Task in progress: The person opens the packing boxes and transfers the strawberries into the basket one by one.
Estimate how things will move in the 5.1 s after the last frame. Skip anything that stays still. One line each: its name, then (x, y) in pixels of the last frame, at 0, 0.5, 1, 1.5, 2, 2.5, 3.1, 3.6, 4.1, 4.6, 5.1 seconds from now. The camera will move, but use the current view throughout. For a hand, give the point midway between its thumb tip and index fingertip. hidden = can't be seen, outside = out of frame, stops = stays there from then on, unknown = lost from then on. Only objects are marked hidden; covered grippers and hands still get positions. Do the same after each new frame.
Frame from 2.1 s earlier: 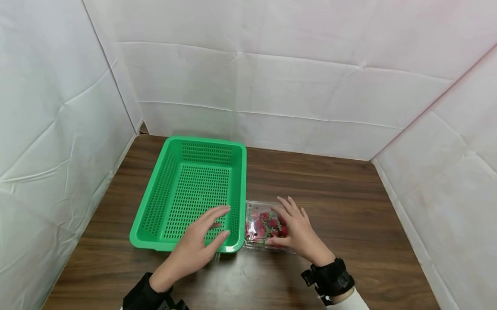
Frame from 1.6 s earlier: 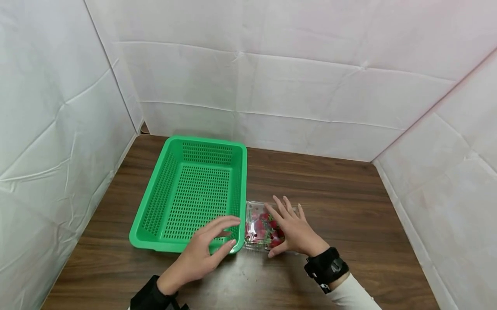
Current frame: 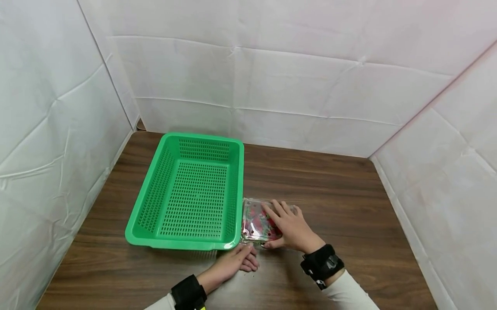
clear plastic clamshell box: (266, 223) (266, 223) (267, 223) (267, 224) (267, 224) (270, 225) (272, 225) (273, 218) stops
left hand: (257, 245) (261, 245) (263, 249) (262, 249) (262, 249) (262, 247) (263, 247) (264, 248) (264, 248) (264, 249) (271, 261)
right hand: (265, 221) (265, 221) (265, 220) (268, 217) (268, 217) (278, 213) (284, 223) (303, 189) (298, 192) (292, 203) (293, 204)

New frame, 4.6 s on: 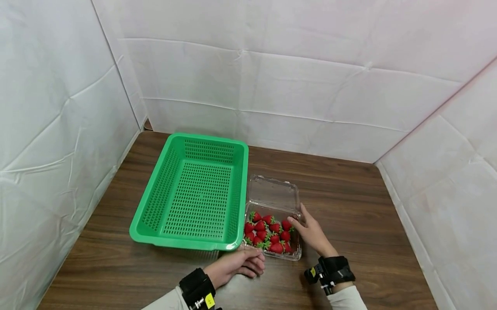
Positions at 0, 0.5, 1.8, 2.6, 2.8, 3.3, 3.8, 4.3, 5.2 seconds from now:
left hand: (266, 251) (272, 264) (166, 193) (160, 195) stops
right hand: (295, 207) (296, 207) (296, 209) (296, 201) (294, 199) (273, 209) (263, 222) (261, 224) (259, 224)

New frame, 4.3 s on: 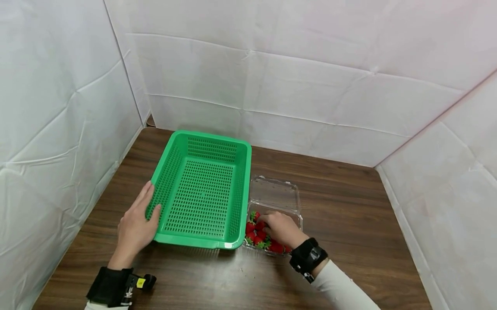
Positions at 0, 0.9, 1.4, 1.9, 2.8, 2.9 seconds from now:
red strawberry: (260, 225) (260, 224) (262, 219) (266, 205) (240, 185) (235, 184)
right hand: (261, 224) (259, 224) (262, 217) (267, 204) (240, 185) (236, 186)

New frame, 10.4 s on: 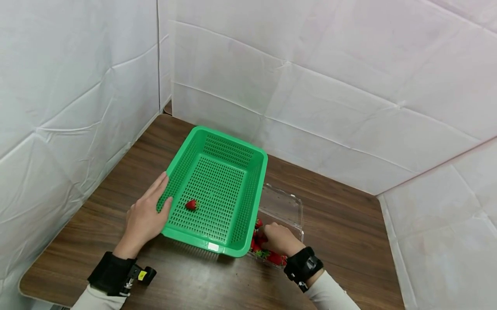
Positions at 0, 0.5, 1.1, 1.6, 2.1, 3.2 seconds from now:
red strawberry: hidden (265, 235) (272, 222) (270, 208) (261, 200) (233, 190)
right hand: (263, 241) (265, 238) (268, 219) (269, 211) (258, 201) (230, 192)

